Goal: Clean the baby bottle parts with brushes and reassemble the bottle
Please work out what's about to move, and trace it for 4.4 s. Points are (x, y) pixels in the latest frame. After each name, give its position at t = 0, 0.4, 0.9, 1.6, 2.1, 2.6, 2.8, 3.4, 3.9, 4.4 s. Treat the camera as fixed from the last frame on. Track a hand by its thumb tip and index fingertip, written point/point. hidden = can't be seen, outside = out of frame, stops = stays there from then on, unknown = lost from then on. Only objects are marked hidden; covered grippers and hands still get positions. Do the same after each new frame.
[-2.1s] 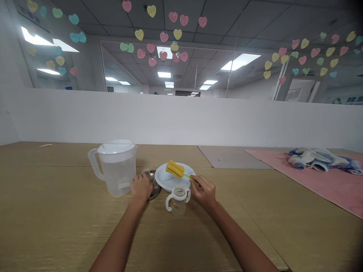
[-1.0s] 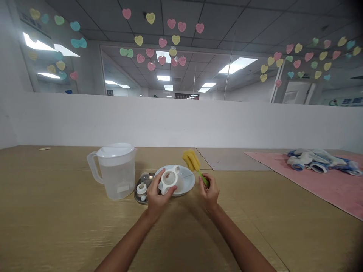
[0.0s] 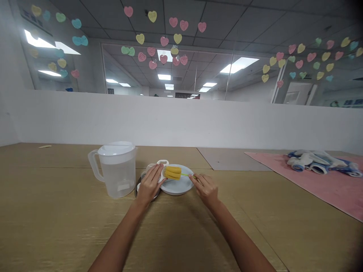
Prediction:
clear baby bottle with white handles: (157, 169) (161, 171) (164, 171) (161, 170) (154, 164) (163, 171) (171, 181) (191, 205) (188, 208) (188, 208)
yellow sponge brush with green handle: (179, 174) (177, 177) (177, 178) (177, 177) (189, 167) (197, 178) (195, 176) (194, 171) stops
left hand: (164, 178)/(164, 165) (169, 181)/(172, 169) (173, 184)/(177, 173) (171, 183)/(175, 171) (159, 177)/(167, 167) (167, 176)/(161, 164) (177, 185)/(168, 170) (194, 211)/(191, 191) (163, 179)/(166, 178) (151, 184)/(151, 187)
right hand: (197, 180)/(188, 176) (192, 183)/(185, 180) (187, 186)/(180, 183) (191, 185)/(183, 184) (203, 178)/(197, 177) (205, 186)/(199, 182) (199, 189)/(195, 186) (197, 175)/(194, 170) (196, 174)/(194, 172) (188, 179)/(190, 177)

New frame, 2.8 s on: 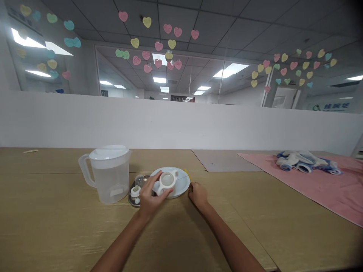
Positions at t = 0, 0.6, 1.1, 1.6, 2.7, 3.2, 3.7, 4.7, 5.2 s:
clear baby bottle with white handles: (165, 184) (185, 207) (182, 210) stops
thin wire straw brush: (172, 181) (172, 181) (172, 181) (168, 182) (174, 176) (171, 162) (166, 169) (164, 171) (164, 173)
clear straw insert with round top: hidden (144, 191) hidden hidden (162, 178) (162, 180) (163, 182) stops
left hand: (170, 187)/(162, 173) (188, 213)/(185, 193) (157, 182)/(160, 181) (145, 188)/(145, 191) (161, 182)/(162, 182) (162, 183)/(165, 185) stops
right hand: (193, 190)/(189, 188) (191, 177)/(188, 172) (190, 176)/(188, 174) (182, 181)/(184, 179) (188, 174)/(187, 169) (194, 144)/(187, 150) (178, 158)/(174, 165) (178, 161)/(174, 167) (176, 162)/(172, 169)

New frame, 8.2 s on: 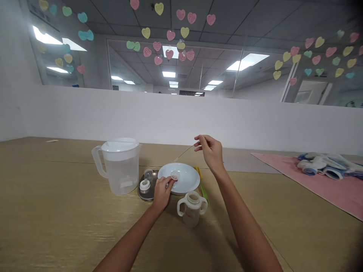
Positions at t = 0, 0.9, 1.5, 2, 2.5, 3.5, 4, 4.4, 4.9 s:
thin wire straw brush: (187, 150) (179, 169) (174, 181) (174, 181) (174, 181) (174, 181) (174, 181) hidden hidden
clear straw insert with round top: (174, 178) (170, 175) (182, 180) (177, 165) (183, 169) (191, 194) stops
bottle nipple with white collar: (145, 185) (145, 185) hidden hidden hidden (151, 174) (161, 175) (177, 174) (178, 172)
left hand: (173, 180)/(176, 180) (170, 180)/(173, 183) (148, 182)/(154, 176) (149, 183)/(152, 178) (150, 183)/(153, 179) (149, 175)/(150, 169) (158, 174)/(160, 170) (170, 183)/(176, 181) (170, 183)/(177, 180)
right hand: (199, 137)/(193, 141) (170, 180)/(169, 180) (185, 183)/(182, 182) (175, 170)/(175, 173) (183, 176)/(178, 179) (190, 194)/(186, 192) (185, 203)/(181, 187) (173, 183)/(170, 171) (175, 181)/(172, 170)

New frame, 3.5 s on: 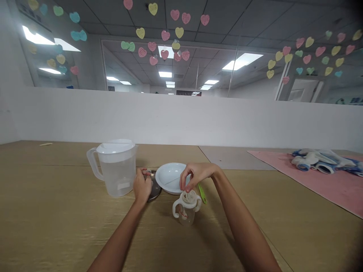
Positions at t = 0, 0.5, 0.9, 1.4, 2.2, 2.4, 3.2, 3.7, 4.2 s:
bottle nipple with white collar: (148, 175) (158, 175) (173, 174) (174, 171) (174, 169) (174, 168) (185, 166) (192, 186) (186, 190)
left hand: (147, 176)/(147, 170) (155, 174)/(157, 170) (167, 182)/(173, 181) (167, 183)/(174, 180) (169, 184)/(176, 184) (168, 183)/(175, 184) (172, 183)/(176, 180) (191, 203)/(187, 188) (188, 202)/(185, 185)
right hand: (187, 193)/(183, 191) (183, 202)/(179, 186) (170, 183)/(167, 171) (172, 181)/(169, 170) (172, 178)/(169, 167) (171, 176)/(170, 166) (182, 173)/(181, 169) (193, 186)/(188, 182) (187, 191)/(182, 184)

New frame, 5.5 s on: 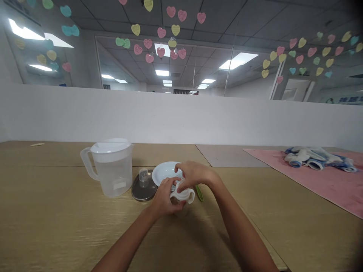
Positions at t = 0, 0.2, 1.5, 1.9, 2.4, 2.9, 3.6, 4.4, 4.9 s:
clear plastic bottle cap: (143, 178) (143, 178) (146, 166) (172, 163) (179, 174) (178, 183) (178, 184) (180, 184) (190, 158)
left hand: (182, 201)/(181, 182) (183, 201)/(179, 181) (149, 169)/(146, 163) (171, 184)/(163, 169) (185, 196)/(175, 170) (185, 196)/(178, 177) (185, 195)/(179, 184) (187, 202)/(182, 185) (189, 203)/(183, 191)
right hand: (179, 193)/(175, 175) (177, 192)/(176, 180) (167, 175)/(172, 165) (177, 172)/(167, 159) (179, 184)/(172, 171) (184, 194)/(176, 179) (184, 196)/(177, 178) (185, 195)/(177, 178) (187, 164)/(186, 157)

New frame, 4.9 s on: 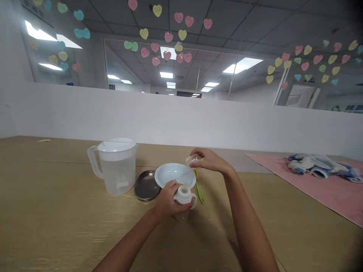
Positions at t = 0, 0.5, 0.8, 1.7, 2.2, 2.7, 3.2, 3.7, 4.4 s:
bottle nipple with white collar: (184, 193) (183, 190) (183, 191) (182, 190) (184, 190) (184, 187) (181, 161) (181, 161) (186, 165)
clear plastic bottle cap: (193, 160) (179, 176) hidden hidden hidden hidden hidden hidden hidden
left hand: (191, 205)/(185, 193) (190, 202)/(185, 189) (188, 202)/(185, 187) (189, 203)/(182, 191) (189, 204)/(185, 182) (190, 204)/(185, 182) (189, 206)/(180, 175) (174, 180)/(172, 170) (174, 182)/(175, 185)
right hand: (190, 167)/(190, 159) (178, 181)/(177, 178) (174, 189)/(176, 185) (187, 201)/(176, 190) (184, 186)/(185, 184) (190, 178)/(180, 184) (186, 154)/(183, 152) (184, 155)/(183, 154) (188, 161)/(187, 161)

